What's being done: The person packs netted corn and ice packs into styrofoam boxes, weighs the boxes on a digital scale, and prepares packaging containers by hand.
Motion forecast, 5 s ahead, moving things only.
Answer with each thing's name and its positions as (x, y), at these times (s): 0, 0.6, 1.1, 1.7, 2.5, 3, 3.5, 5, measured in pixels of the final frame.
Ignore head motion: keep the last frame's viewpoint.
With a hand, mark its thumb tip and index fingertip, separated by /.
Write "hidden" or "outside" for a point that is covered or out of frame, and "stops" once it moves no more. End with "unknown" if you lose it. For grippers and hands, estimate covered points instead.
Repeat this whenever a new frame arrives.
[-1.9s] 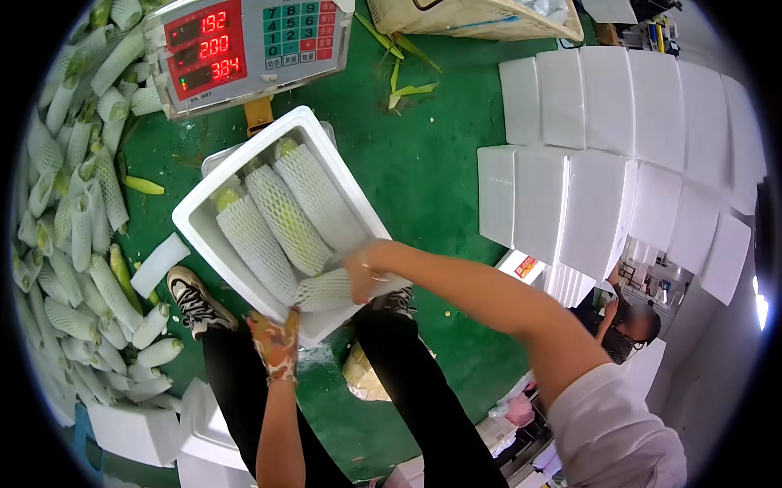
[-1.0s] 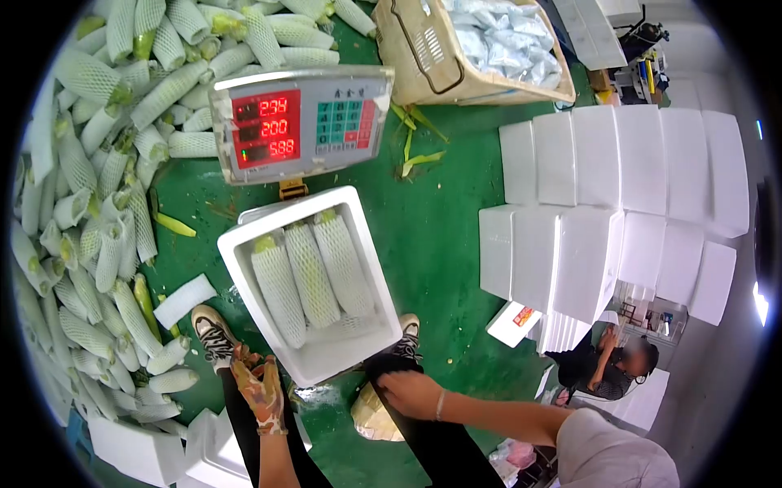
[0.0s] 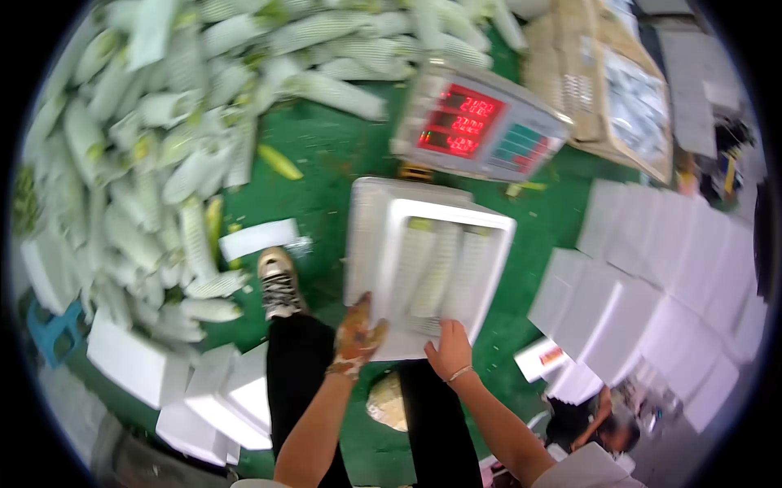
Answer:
slim netted corn cob: hidden (202, 157) (244, 205) (252, 218) stops
netted corn cob with pointed green tip: hidden hidden outside outside outside (209, 167) (223, 215) (223, 219)
netted corn cob with short stalk: hidden hidden (319, 28) (319, 28) (319, 28) (319, 28) (319, 64) hidden
left hand: (381, 322)/(366, 295) (201, 180)/(182, 156) (238, 232)/(224, 205) (286, 77)/(283, 88) (199, 122)/(202, 105) (195, 187)/(199, 172) (229, 237)/(211, 226) (178, 191)/(162, 181)
right hand: (430, 344)/(443, 323) (420, 295)/(441, 279) (421, 284)/(439, 284) (420, 285)/(445, 278) (234, 19)/outside (243, 159)/(255, 171) (297, 72)/(323, 74) (268, 19)/outside

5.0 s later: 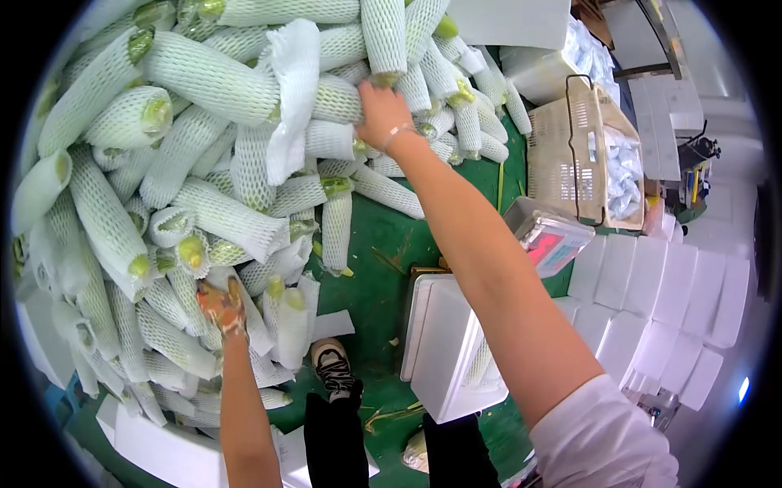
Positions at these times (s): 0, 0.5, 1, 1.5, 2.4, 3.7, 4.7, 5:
yellowish netted corn cob: (484, 347) (484, 347) (484, 347) (480, 344) (473, 338) (245, 326) stops
netted corn cob with short stalk: hidden (375, 306) (381, 313) (327, 280) (336, 282) stops
long netted corn cob: (332, 98) (382, 367) (212, 320) (217, 305) (418, 399) (286, 402) (369, 398) (260, 374)
pale netted corn cob: hidden hidden hidden hidden hidden (114, 205) (488, 347) (488, 347)
left hand: (225, 290)/(210, 281) (375, 375)/(364, 361) (237, 340)/(217, 328) (235, 328)/(203, 319) (430, 392)/(419, 387) (270, 401)/(263, 397) (376, 393)/(358, 384) (242, 356)/(236, 335)
right hand: (357, 119)/(361, 91) (401, 414)/(406, 386) (363, 330)/(392, 324) (326, 273)/(352, 260) (476, 371)/(488, 364) (86, 246)/(108, 192) (515, 434)/(511, 424) (502, 456)/(500, 448)

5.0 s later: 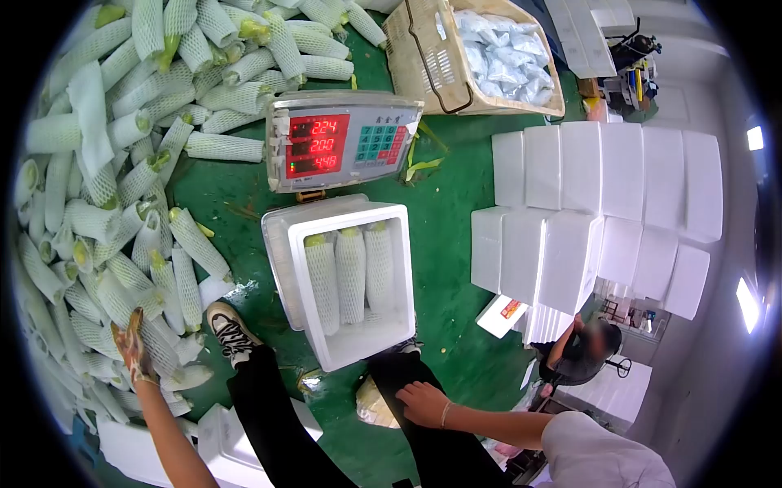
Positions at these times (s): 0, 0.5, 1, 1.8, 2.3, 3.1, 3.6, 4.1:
long netted corn cob: (156, 345) (141, 321) stops
pale netted corn cob: (351, 274) (351, 274) (352, 267) (266, 319) (82, 292) (91, 285) stops
netted corn cob: hidden (85, 282) (245, 382) (249, 371) (116, 304) (98, 316) stops
thick netted corn cob: hidden hidden hidden hidden hidden hidden (145, 378) (164, 378)
left hand: (135, 330)/(130, 315) (95, 309)/(72, 290) (222, 370)/(238, 368) (254, 367)/(246, 360) (122, 311)/(112, 312) (211, 358)/(215, 346) (124, 395)/(131, 373) (171, 396)/(173, 393)
right hand: (407, 407)/(401, 397) (420, 376)/(419, 362) (346, 304)/(369, 296) (291, 369)/(300, 340) (75, 297)/(59, 276) unknown

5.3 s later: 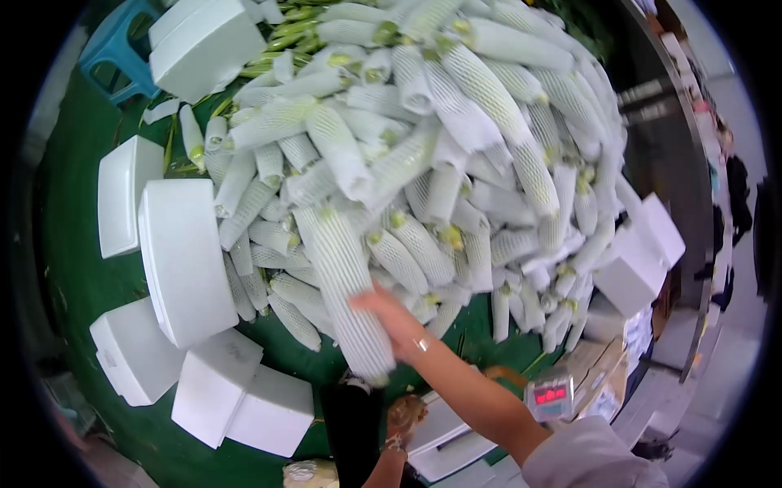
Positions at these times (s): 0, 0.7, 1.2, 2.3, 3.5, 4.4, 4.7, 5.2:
white styrofoam box: (450, 442) (450, 442) (450, 442) (450, 442) (450, 442) outside outside outside
white plastic ice pack: hidden hidden hidden hidden (443, 451) outside outside outside
large netted corn cob: (348, 293) (469, 435) stops
left hand: (421, 399)/(419, 395) (426, 438)/(426, 437) (438, 444)/(434, 442) (453, 445)/(450, 442) (417, 477)/(415, 472) outside outside outside
right hand: (351, 300)/(345, 288) (467, 454)/(484, 451) outside (579, 440)/(585, 437) (436, 460)/(452, 446) outside outside outside

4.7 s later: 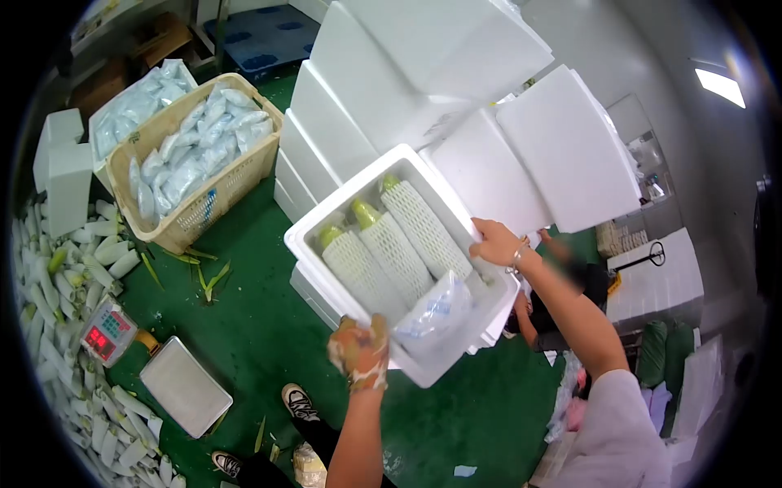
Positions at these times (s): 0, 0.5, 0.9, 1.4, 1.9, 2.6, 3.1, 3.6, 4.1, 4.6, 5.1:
second white styrofoam box: hidden hidden hidden hidden outside outside outside (143, 463) (181, 485) (178, 391) (174, 388)
white plastic ice pack: (434, 312) (439, 282) (443, 297) (424, 290) hidden hidden hidden hidden hidden hidden hidden
left hand: (376, 319)/(365, 336) (326, 334)/(333, 324) (286, 443)/(286, 442) (275, 466)/(276, 466) outside outside outside outside outside (193, 478)/(194, 477) (142, 443)/(146, 445)
right hand: (471, 254)/(472, 232) (445, 315)/(449, 268) (472, 298)/(450, 279) (432, 278)/(428, 248) (247, 418)/(242, 402) outside outside (123, 466)/(106, 444) outside (209, 424)/(199, 422) (112, 455)/(102, 448)

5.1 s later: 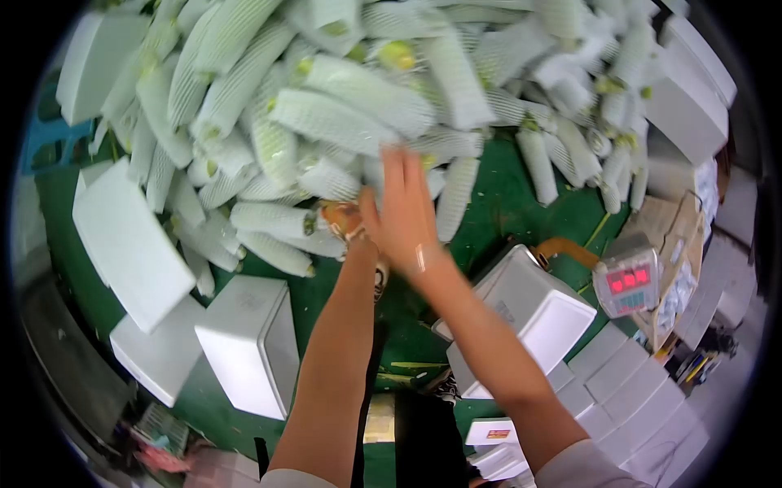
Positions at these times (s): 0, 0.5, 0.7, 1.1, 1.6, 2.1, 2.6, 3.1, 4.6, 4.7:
slim netted corn cob: (407, 204) (407, 204) (407, 204) (407, 204) (407, 204) (407, 204) (407, 204) (493, 344) hidden hidden
netted corn cob with pointed green tip: (396, 191) (396, 191) (396, 191) (396, 191) (396, 191) (408, 180) (418, 201) (482, 350) (536, 322) (549, 323)
netted corn cob with short stalk: (456, 198) (456, 198) (456, 198) (456, 198) (456, 198) (456, 198) (446, 251) (512, 375) (565, 335) (565, 335)
plump netted corn cob: (332, 122) (234, 230) (244, 212) (521, 380) (532, 346) (532, 346) (532, 346) (532, 346) hidden hidden
netted corn cobs: (328, 181) (252, 275) (264, 249) (484, 360) (546, 313) (535, 324) (535, 324) (535, 324) hidden hidden
left hand: (362, 198)/(353, 195) (243, 271)/(253, 264) (242, 240)/(253, 237) (465, 381)/(474, 355) (541, 330)/(537, 304) (413, 205)/(405, 183) (419, 214)/(415, 186) (488, 363)/(483, 324) (541, 341)/(545, 316) (539, 352)/(547, 328)
right hand: (376, 200)/(389, 160) (263, 248)/(262, 210) (244, 240)/(262, 214) (494, 401)/(500, 379) (523, 375)/(542, 361) (481, 261)/(497, 245) (448, 247)/(457, 235) (507, 386)/(519, 355) (545, 355)/(564, 344) (546, 364)/(562, 354)

